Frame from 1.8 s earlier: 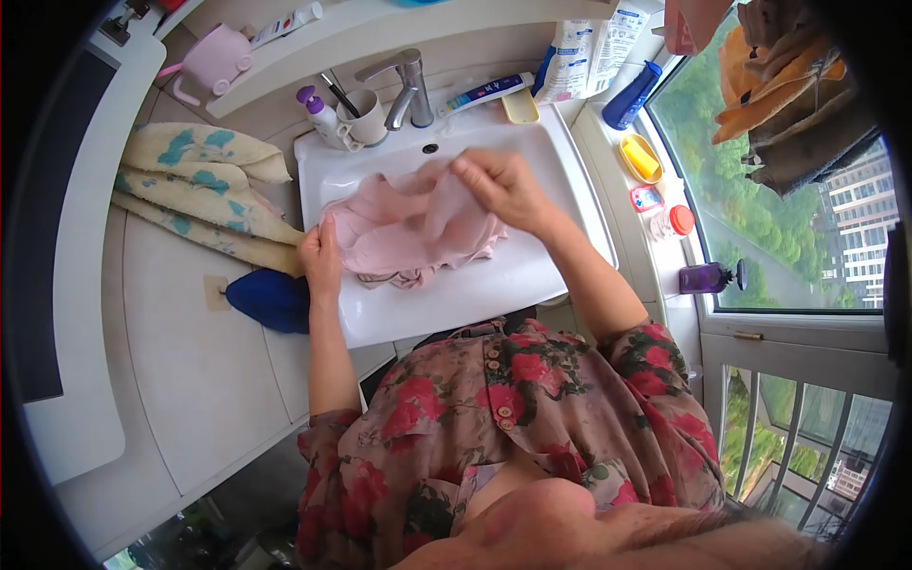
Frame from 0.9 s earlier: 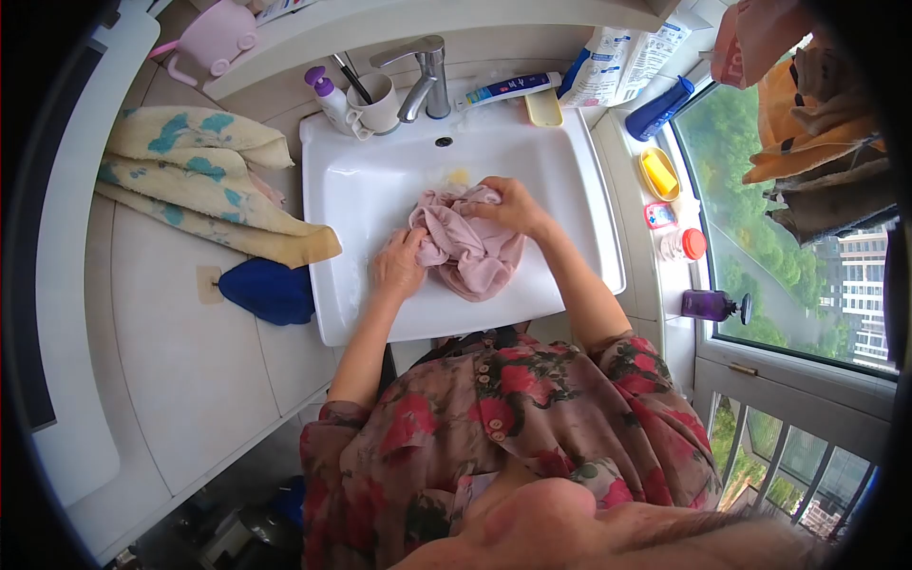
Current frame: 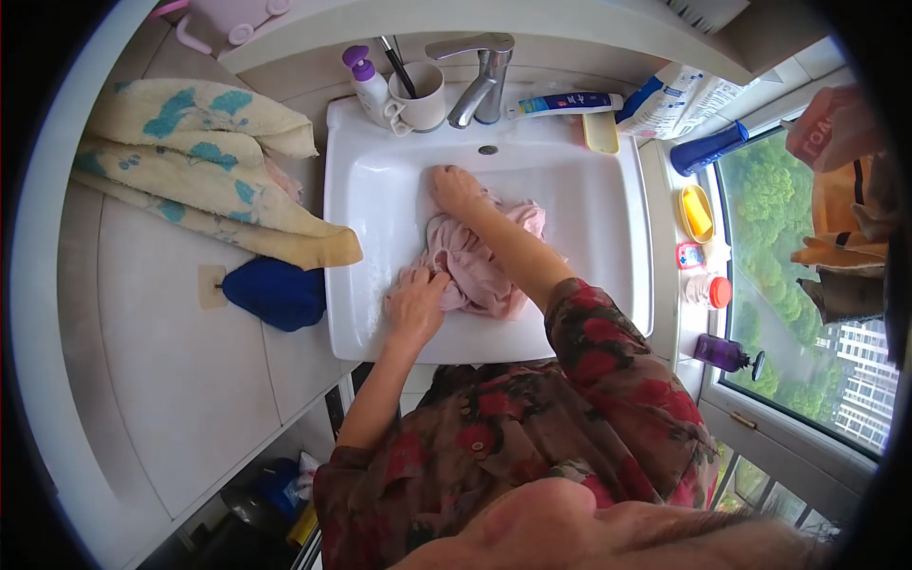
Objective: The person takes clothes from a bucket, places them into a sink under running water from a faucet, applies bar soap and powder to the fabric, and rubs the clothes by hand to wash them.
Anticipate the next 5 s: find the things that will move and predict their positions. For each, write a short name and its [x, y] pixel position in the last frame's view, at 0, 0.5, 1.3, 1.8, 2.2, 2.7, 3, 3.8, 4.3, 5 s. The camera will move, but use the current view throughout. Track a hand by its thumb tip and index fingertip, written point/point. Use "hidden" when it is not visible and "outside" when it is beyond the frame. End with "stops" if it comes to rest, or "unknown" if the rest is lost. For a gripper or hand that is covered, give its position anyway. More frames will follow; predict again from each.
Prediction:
pink garment: [477, 264] [490, 255] [493, 259] [514, 236] [528, 216] [527, 224] [528, 224] [508, 217] [504, 225] [504, 225]
clear plastic powder jar: [700, 291] [700, 291] [700, 291] [700, 291] [700, 291] [700, 291] [700, 291] [716, 285] [574, 291] [529, 254]
red jar lid: [720, 292] [720, 292] [720, 292] [720, 292] [720, 292] [720, 292] [720, 292] [730, 282] [581, 277] [496, 212]
left hand: [432, 294]/[443, 282] [444, 285]/[449, 268] [444, 285]/[451, 267] [478, 277]/[490, 246] [542, 277]/[555, 241] [559, 260]/[559, 232] [561, 260]/[561, 232] [560, 270]/[568, 226] [583, 307]/[603, 255] [525, 211]/[497, 220]
right hand: [437, 185]/[441, 171] [441, 206]/[448, 196] [452, 234]/[446, 231] [511, 227]/[512, 217] [554, 254]/[551, 252] [704, 222]/[706, 217] [701, 242]/[711, 237] [709, 274]/[740, 281] [570, 308]/[600, 242] [531, 288]/[546, 220]

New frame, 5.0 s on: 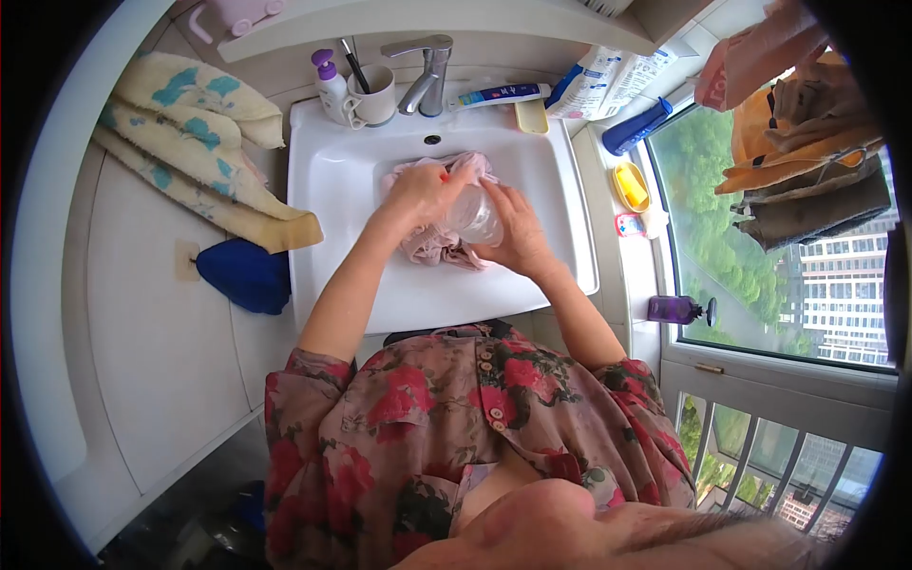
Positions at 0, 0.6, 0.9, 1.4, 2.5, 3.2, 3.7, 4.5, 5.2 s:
clear plastic powder jar: [475, 215] [503, 191] [519, 182] [508, 183] [606, 245] [655, 256] [652, 258] [647, 245] [647, 245]
red jar lid: [443, 177] [393, 174] [410, 184] [405, 175] [617, 229] [665, 248] [663, 255] [665, 243] [665, 243]
left hand: [467, 170]/[444, 185] [414, 164]/[406, 161] [428, 173]/[418, 169] [424, 170]/[412, 163] [605, 258]/[623, 204] [649, 257]/[648, 230] [648, 272]/[654, 247] [397, 236]/[386, 214] [393, 183]/[422, 181]
right hand: [480, 241]/[486, 177] [502, 220]/[510, 154] [512, 210]/[528, 146] [507, 217]/[517, 143] [581, 257]/[627, 201] [638, 249]/[674, 252] [640, 262]/[663, 269] [453, 192]/[452, 183] [390, 257]/[393, 244]

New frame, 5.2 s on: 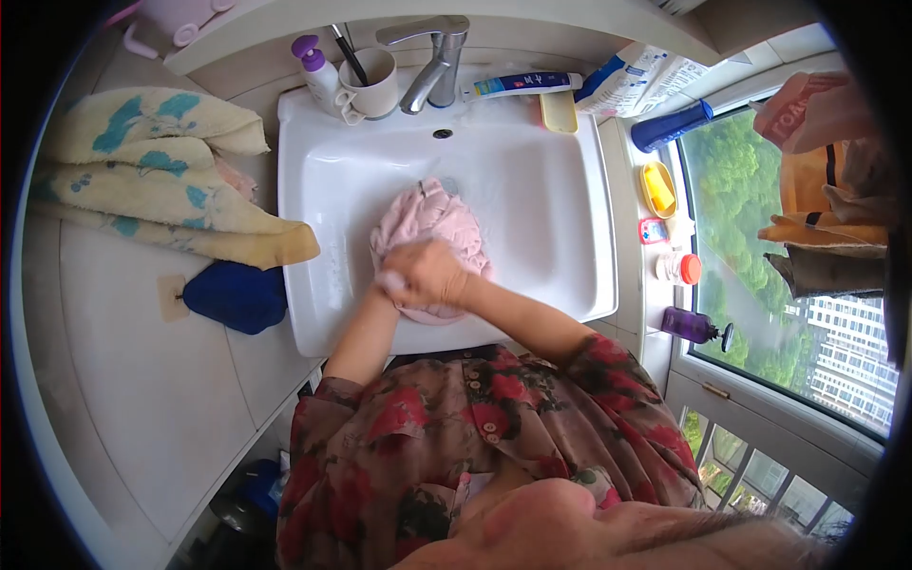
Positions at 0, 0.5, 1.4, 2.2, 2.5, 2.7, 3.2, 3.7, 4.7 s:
pink garment: [430, 239] [440, 225] [416, 234] [428, 215] [448, 226] [428, 227] [431, 224] [416, 225] [428, 227]
left hand: [396, 190]/[429, 185] [395, 213]/[401, 203] [364, 190]/[406, 185] [394, 229]/[396, 204] [395, 238]/[388, 215] [370, 208]/[400, 207] [405, 201]/[414, 191] [360, 200]/[392, 196] [369, 228]/[375, 219]
right hand: [393, 282]/[396, 267] [486, 192]/[481, 180] [402, 234]/[401, 213] [470, 181]/[468, 158] [480, 178]/[488, 159] [422, 204]/[436, 195] [435, 183]/[458, 177] [390, 233]/[397, 209] [448, 182]/[456, 165]

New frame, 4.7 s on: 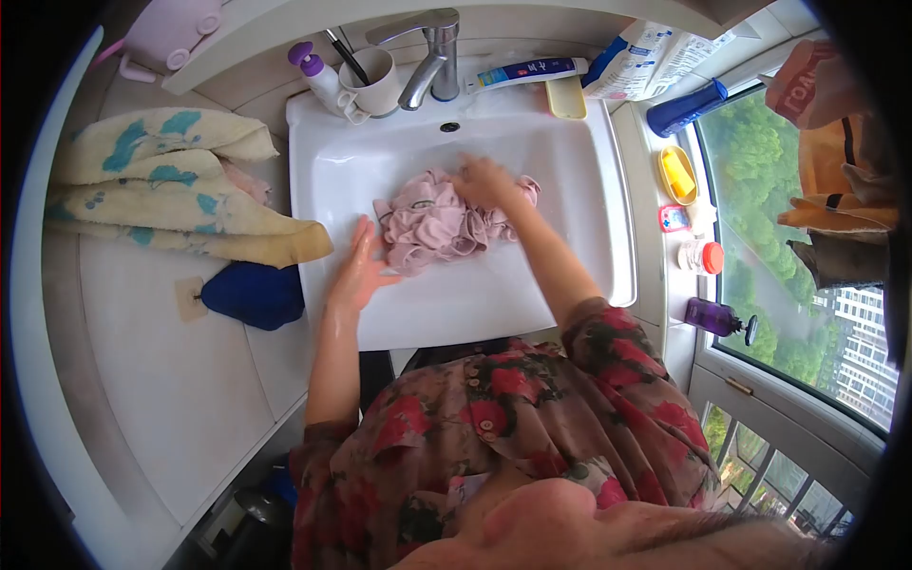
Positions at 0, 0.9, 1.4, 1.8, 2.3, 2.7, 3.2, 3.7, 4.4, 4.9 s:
pink garment: [442, 221] [450, 212] [453, 217] [428, 242] [477, 244] [474, 252] [476, 249] [507, 258] [480, 249] [531, 271]
left hand: [377, 224]/[386, 215] [422, 214]/[423, 199] [410, 214]/[409, 213] [384, 198]/[411, 189] [462, 231]/[466, 211] [455, 215]/[449, 206] [474, 274]/[461, 205] [521, 209]/[524, 215] [484, 192]/[487, 196] [544, 240]/[553, 241]
right hand: [458, 174]/[466, 158] [483, 167]/[478, 150] [466, 182]/[476, 161] [394, 284]/[381, 257] [511, 175]/[511, 167] [471, 283]/[486, 215] [490, 236]/[485, 237] [539, 270]/[548, 262] [516, 236]/[522, 237] [542, 292]/[577, 276]

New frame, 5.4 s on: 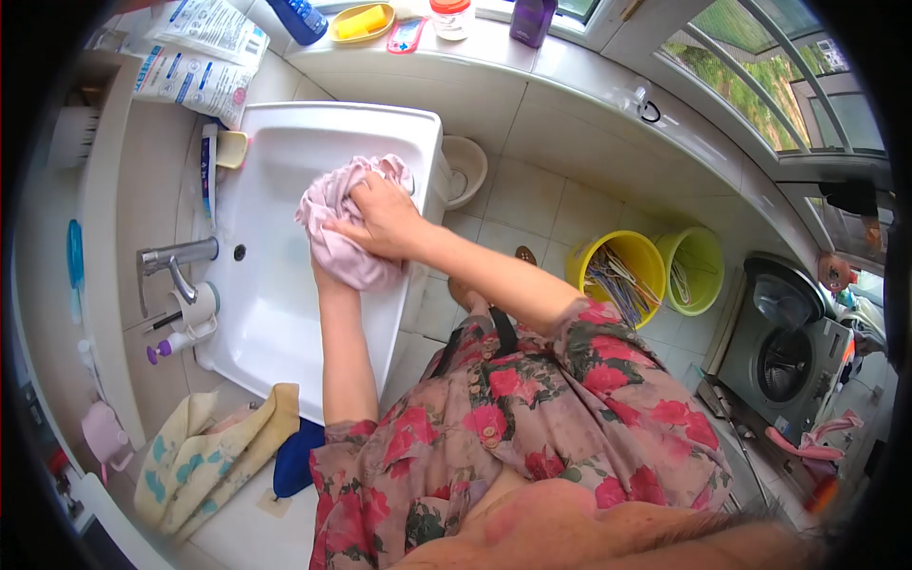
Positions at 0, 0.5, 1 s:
pink garment: [351, 221] [375, 196] [353, 199]
left hand: [307, 202]/[331, 170] [372, 176]/[356, 150] [328, 199]/[320, 191]
right hand: [330, 228]/[348, 190] [367, 206]/[377, 164] [364, 194]/[366, 180]

